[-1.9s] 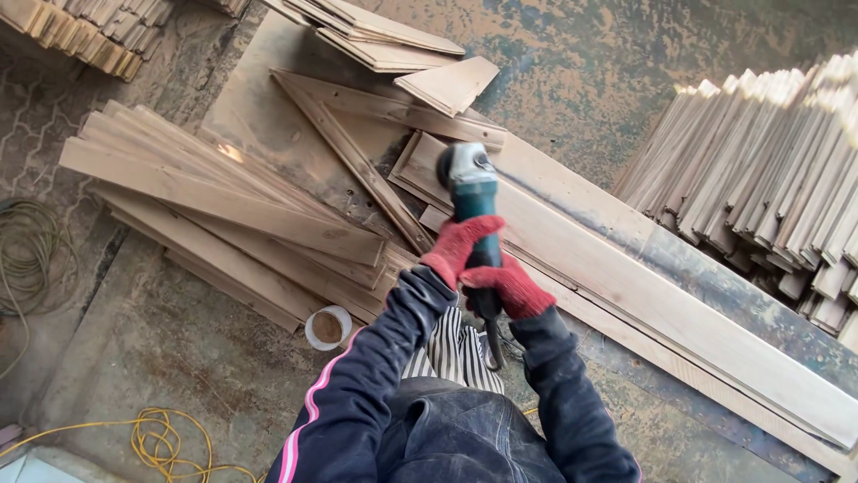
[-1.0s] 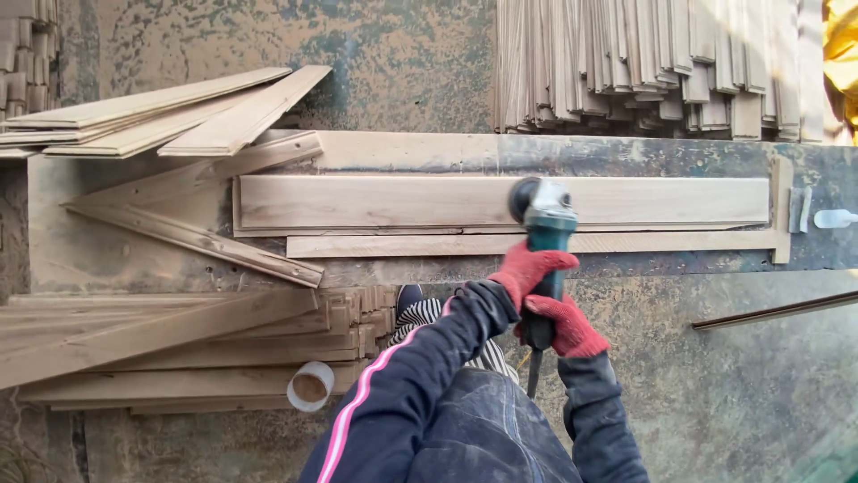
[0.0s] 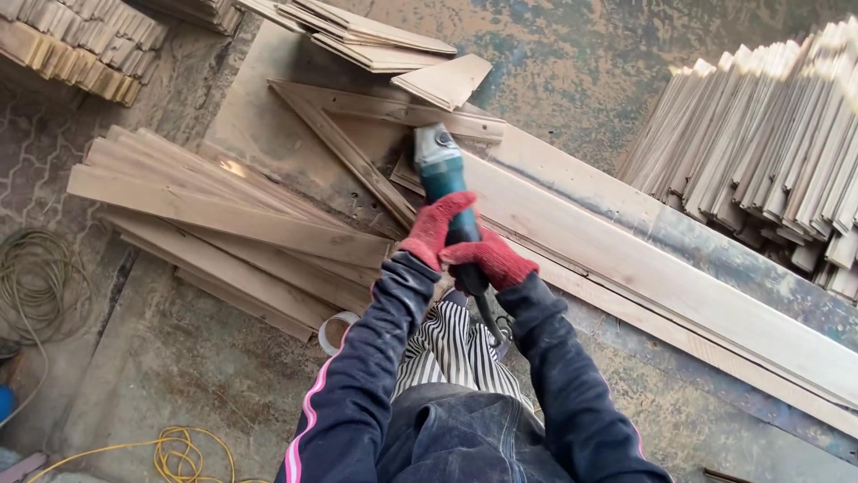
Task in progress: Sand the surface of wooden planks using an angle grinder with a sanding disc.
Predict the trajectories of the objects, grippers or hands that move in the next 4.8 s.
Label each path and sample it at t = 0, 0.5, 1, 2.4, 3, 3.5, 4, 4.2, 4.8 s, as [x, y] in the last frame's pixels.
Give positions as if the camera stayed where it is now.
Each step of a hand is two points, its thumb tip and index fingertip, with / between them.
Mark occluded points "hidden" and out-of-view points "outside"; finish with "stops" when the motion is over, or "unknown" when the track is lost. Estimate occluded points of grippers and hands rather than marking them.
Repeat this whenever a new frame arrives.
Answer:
teal angle grinder with sanding disc: [446, 189] [562, 247] [640, 311] [668, 313] [542, 240] [435, 186] [645, 310] [675, 341] [512, 240]
left hand: [470, 198]/[459, 197] [581, 259]/[564, 249] [663, 339]/[646, 328] [689, 340]/[670, 325] [568, 256]/[549, 244] [462, 197]/[454, 198] [657, 339]/[645, 323] [687, 370]/[664, 346] [533, 259]/[518, 248]
right hand: [446, 255]/[451, 250] [543, 314]/[543, 304] [609, 369]/[593, 359] [632, 371]/[618, 361] [521, 311]/[522, 300] [435, 251]/[443, 240] [608, 365]/[605, 357] [630, 388]/[628, 378] [496, 310]/[501, 300]

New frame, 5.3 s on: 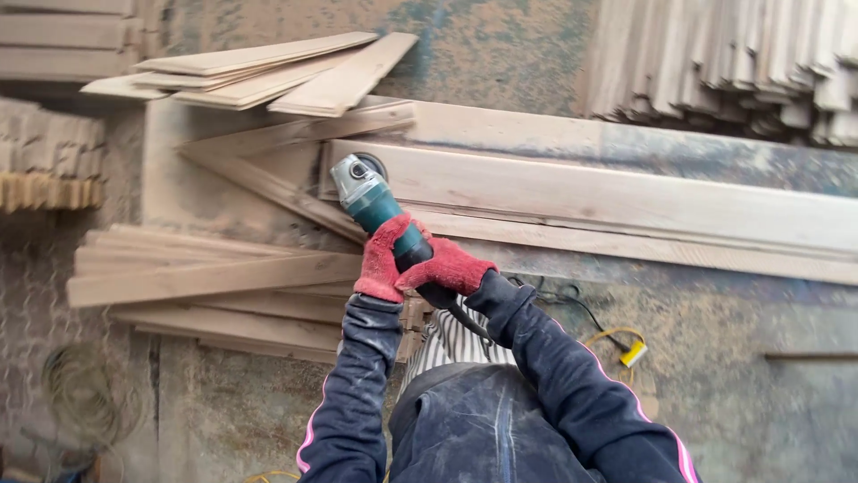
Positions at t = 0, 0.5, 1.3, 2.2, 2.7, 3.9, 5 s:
teal angle grinder with sanding disc: [381, 216] [647, 238] [494, 227] [686, 272] [579, 240] [628, 249] [637, 252]
left hand: [417, 212]/[412, 215] [669, 261]/[650, 244] [523, 240]/[508, 232] [706, 296]/[683, 278] [603, 253]/[588, 248] [648, 267]/[625, 253] [665, 276]/[638, 256]
right hand: [392, 284]/[405, 267] [617, 306]/[618, 298] [495, 302]/[501, 289] [657, 331]/[652, 328] [571, 307]/[572, 295] [603, 313]/[603, 307] [609, 314]/[606, 312]

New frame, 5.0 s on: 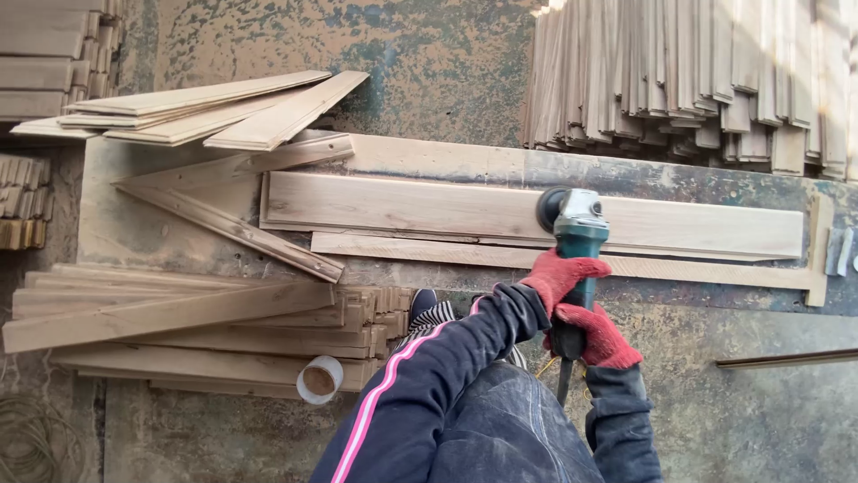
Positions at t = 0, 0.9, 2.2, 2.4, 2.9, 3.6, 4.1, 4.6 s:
teal angle grinder with sanding disc: [578, 251] [476, 247] [570, 269] [527, 266] [499, 261] [471, 257] [450, 251] [507, 252]
left hand: [604, 272]/[582, 256] [507, 259]/[491, 253] [592, 286]/[572, 271] [549, 284]/[531, 271] [538, 274]/[514, 263] [503, 266]/[491, 260] [480, 259]/[475, 259] [531, 270]/[523, 269]
right hand: [554, 311]/[553, 310] [480, 319]/[486, 307] [549, 332]/[550, 328] [514, 332]/[518, 325] [495, 331]/[503, 319] [468, 329]/[475, 310] [453, 327]/[457, 307] [490, 321]/[494, 306]

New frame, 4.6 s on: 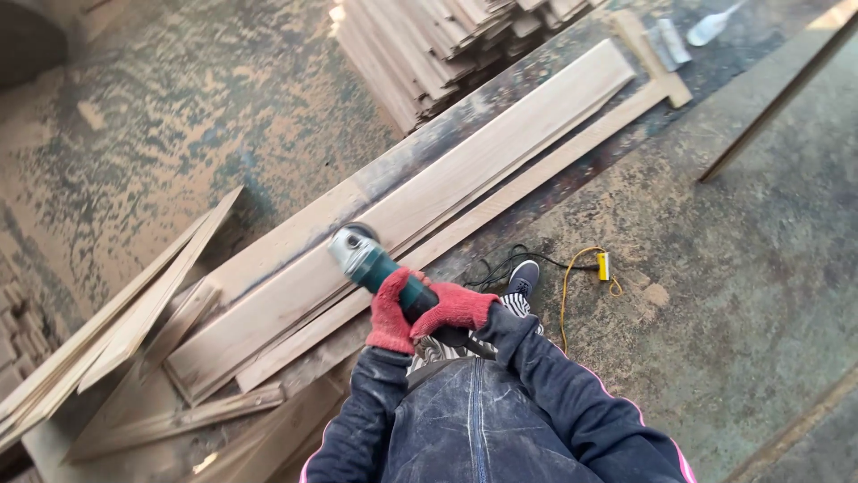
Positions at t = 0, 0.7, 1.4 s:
teal angle grinder with sanding disc: [379, 274] [684, 207] [680, 209]
left hand: [407, 271]/[407, 272] [680, 217]/[676, 201] [703, 246]/[690, 217]
right hand: [405, 337]/[413, 317] [629, 297]/[632, 265] [614, 274]/[632, 250]

